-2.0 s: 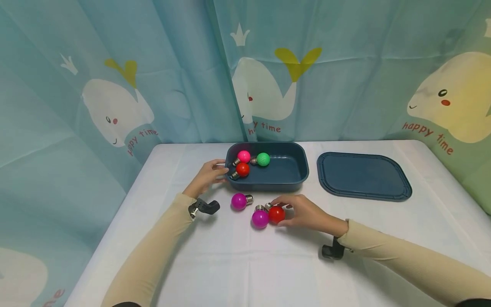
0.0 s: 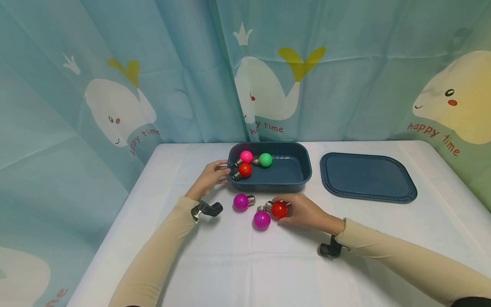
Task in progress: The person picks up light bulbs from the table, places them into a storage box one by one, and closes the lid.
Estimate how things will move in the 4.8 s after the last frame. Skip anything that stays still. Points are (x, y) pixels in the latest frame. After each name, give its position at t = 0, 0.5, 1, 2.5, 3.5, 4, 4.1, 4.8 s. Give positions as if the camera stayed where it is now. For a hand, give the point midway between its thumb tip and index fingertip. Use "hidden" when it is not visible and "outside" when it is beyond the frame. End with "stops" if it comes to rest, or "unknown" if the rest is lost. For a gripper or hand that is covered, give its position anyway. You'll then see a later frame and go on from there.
red light bulb: (278, 209) (280, 207) (286, 204) (300, 169) (272, 159) (261, 165) (260, 166) (261, 170)
right hand: (274, 214) (279, 211) (286, 206) (301, 169) (273, 158) (261, 164) (260, 166) (260, 169)

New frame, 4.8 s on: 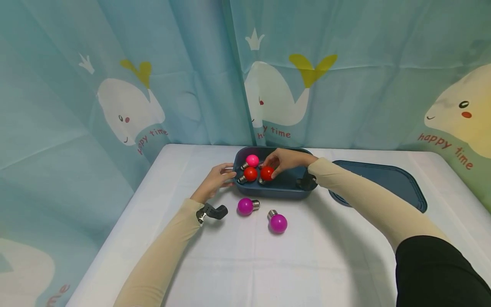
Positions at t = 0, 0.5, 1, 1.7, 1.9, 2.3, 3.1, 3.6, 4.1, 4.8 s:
red light bulb: (267, 174) (267, 177) (263, 178) (265, 184) stops
right hand: (267, 173) (268, 176) (264, 178) (265, 175) (267, 174) (271, 172) (291, 176) (295, 191) (287, 211) (276, 218)

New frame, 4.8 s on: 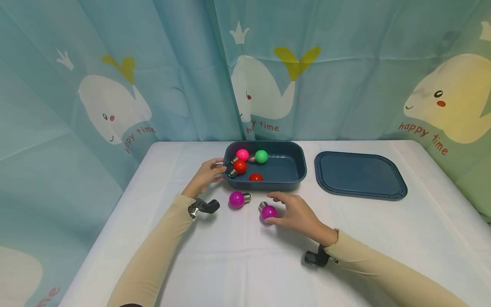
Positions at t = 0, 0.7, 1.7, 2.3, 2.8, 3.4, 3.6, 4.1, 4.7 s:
purple light bulb: (268, 212) (268, 209) (270, 206) (275, 204) (287, 197) (299, 183) (302, 176) (299, 154) (278, 149)
right hand: (266, 210) (266, 211) (270, 208) (276, 207) (289, 200) (302, 185) (304, 178) (301, 155) (279, 148)

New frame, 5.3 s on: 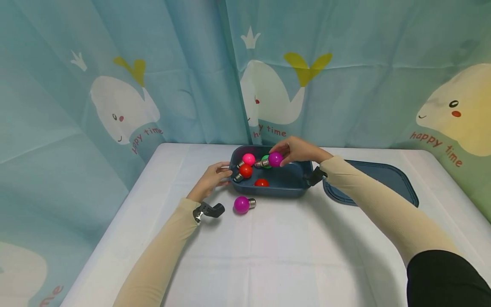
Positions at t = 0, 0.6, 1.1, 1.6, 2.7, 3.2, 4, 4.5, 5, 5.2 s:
purple light bulb: (274, 160) (269, 167) (264, 171) (260, 173) stops
right hand: (275, 160) (270, 167) (265, 171) (259, 173) (265, 166) (270, 161) (271, 180) (263, 201) (258, 208) (256, 207)

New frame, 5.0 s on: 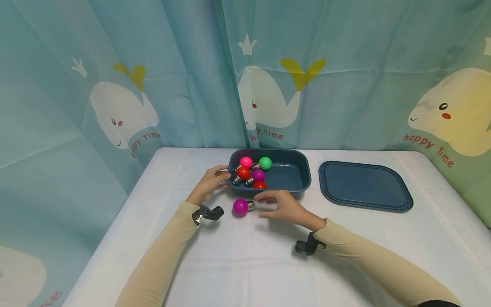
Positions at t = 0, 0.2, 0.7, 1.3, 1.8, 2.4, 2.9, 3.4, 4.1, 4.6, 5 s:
purple light bulb: (242, 207) (242, 207) (242, 207) (243, 211) (245, 212) (254, 214) (268, 208) (285, 186) (280, 167) (274, 172) (272, 174)
right hand: (257, 209) (255, 209) (249, 209) (249, 211) (250, 212) (259, 213) (275, 206) (292, 183) (285, 163) (277, 167) (275, 169)

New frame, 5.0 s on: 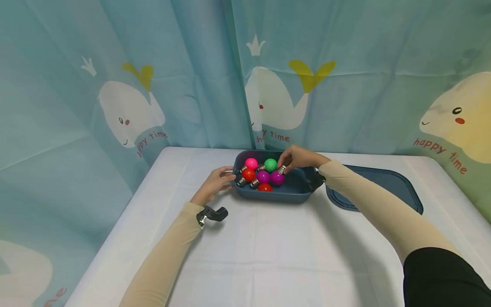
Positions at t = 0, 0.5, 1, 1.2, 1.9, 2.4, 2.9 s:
left hand: (235, 173) (235, 173) (235, 172) (235, 172) (235, 157) (270, 148) (313, 154)
right hand: (281, 171) (282, 173) (282, 175) (282, 173) (294, 156) (325, 149) (369, 152)

